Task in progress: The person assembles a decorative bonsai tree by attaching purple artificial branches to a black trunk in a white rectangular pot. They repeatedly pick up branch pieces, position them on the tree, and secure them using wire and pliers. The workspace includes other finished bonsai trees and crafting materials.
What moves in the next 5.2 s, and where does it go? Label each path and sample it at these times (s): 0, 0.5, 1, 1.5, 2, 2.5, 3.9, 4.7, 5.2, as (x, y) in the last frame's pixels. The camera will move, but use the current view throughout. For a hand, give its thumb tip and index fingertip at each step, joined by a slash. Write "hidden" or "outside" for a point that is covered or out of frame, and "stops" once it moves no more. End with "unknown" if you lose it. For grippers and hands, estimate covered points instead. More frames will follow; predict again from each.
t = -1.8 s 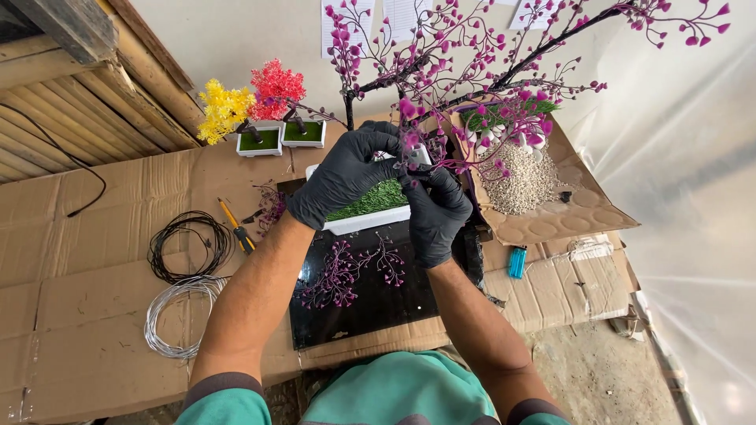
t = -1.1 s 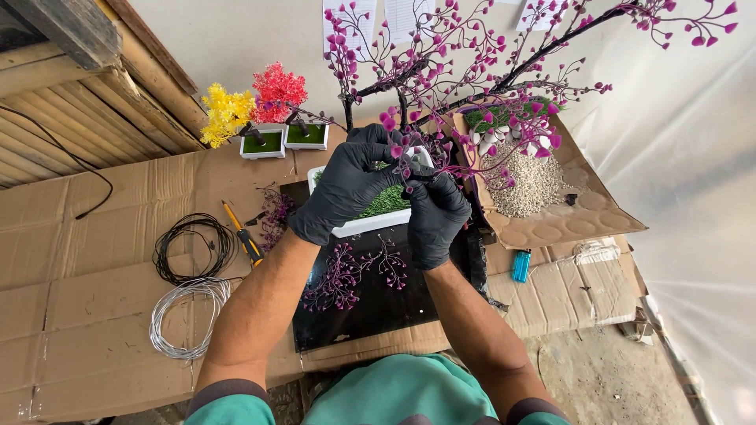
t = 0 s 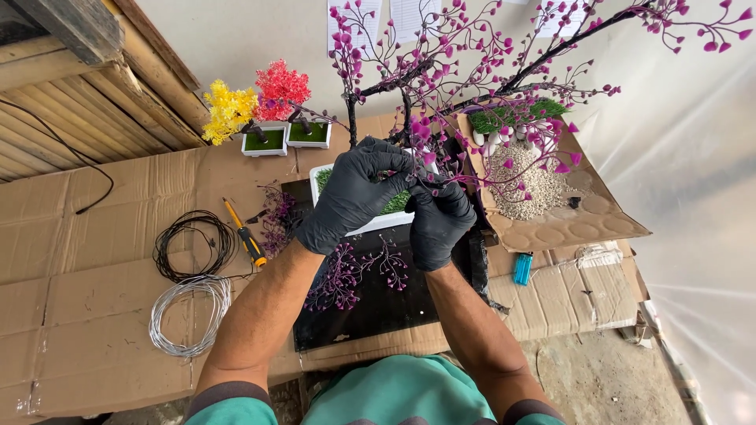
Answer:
purple sprig with broad leaves: (422, 149) (399, 172) (384, 186) (411, 165) (409, 160) (415, 184) (393, 157) (407, 172) (407, 172)
left hand: (414, 174)/(416, 163) (402, 170)/(402, 160) (403, 171)/(405, 156) (405, 174)/(405, 161) (408, 176)/(408, 160) (413, 181)/(410, 165) (407, 177)/(399, 166) (312, 257)/(308, 246) (345, 307)/(344, 300)
right hand: (405, 182)/(421, 188) (400, 179)/(420, 175) (397, 187)/(416, 176) (402, 181)/(417, 177) (404, 181)/(424, 179) (403, 185)/(430, 176) (399, 184)/(420, 178) (425, 242)/(428, 237) (397, 281)/(406, 272)

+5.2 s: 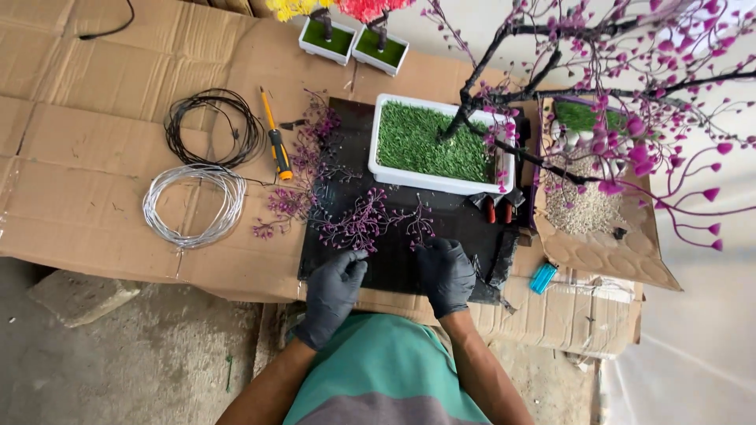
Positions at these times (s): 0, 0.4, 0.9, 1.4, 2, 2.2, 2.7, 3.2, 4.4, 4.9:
slender purple sprig: (417, 223) (427, 222) (426, 233) (437, 235) (461, 260) (464, 268) (521, 246) (540, 236) (521, 234) (536, 234)
left hand: (365, 258)/(365, 250) (381, 251)/(385, 244) (384, 233)/(385, 222) (419, 232)/(420, 209) (437, 238)/(443, 228) (439, 228)/(445, 228) (487, 199)/(489, 194) (507, 192)/(507, 180) (512, 159)/(516, 152) (510, 160)/(518, 152)
right hand: (417, 248)/(428, 242) (419, 243)/(425, 246) (421, 230)/(435, 229) (429, 249)/(437, 246) (455, 269)/(462, 264) (480, 273)/(482, 258) (464, 210)/(490, 203) (495, 191)/(505, 192) (491, 178)/(505, 175) (499, 171)/(509, 173)

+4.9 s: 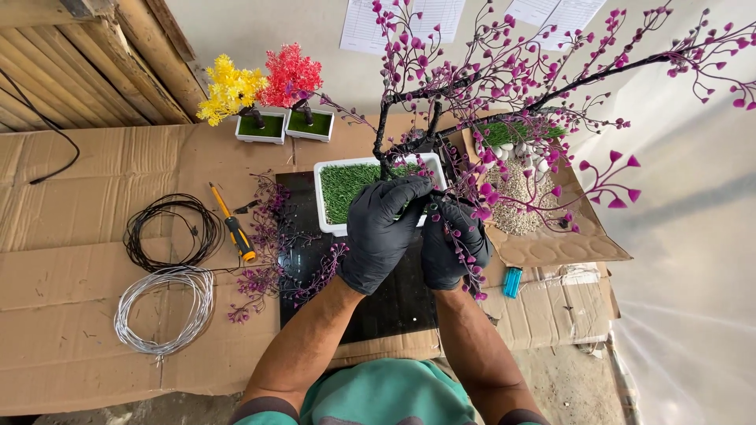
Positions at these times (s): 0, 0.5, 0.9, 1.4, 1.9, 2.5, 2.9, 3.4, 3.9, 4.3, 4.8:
slender purple sprig: (458, 248) (458, 249) (456, 247) (455, 243) (451, 246) (446, 251) (441, 258) stops
left hand: (428, 190)/(429, 182) (429, 189)/(434, 181) (427, 189)/(434, 185) (427, 189)/(434, 187) (429, 190)/(438, 182) (423, 193)/(428, 171) (424, 210)/(418, 188) (423, 208)/(415, 188) (318, 282)/(320, 262) (310, 314)/(294, 300) (308, 300)/(300, 283)
right hand: (428, 199)/(436, 200) (429, 194)/(433, 198) (434, 192)/(437, 197) (433, 192)/(439, 193) (442, 202)/(450, 201) (436, 204)/(447, 198) (439, 225)/(458, 223) (418, 282)/(422, 270) (426, 331)/(430, 331) (406, 345)/(405, 334) (379, 263)/(378, 259)

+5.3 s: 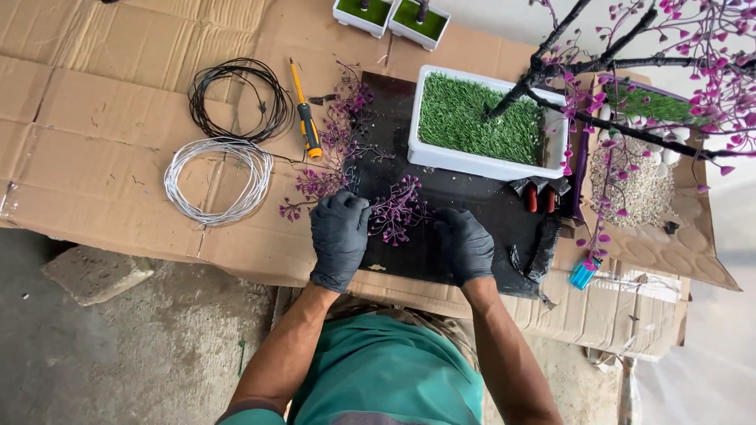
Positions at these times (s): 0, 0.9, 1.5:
bushy purple sprig: (398, 209) (427, 209) (418, 221)
left hand: (370, 208)/(364, 202) (394, 215)/(390, 208) (407, 223)/(406, 216)
right hand: (437, 223)/(439, 213) (464, 241)/(469, 229) (443, 248)/(451, 239)

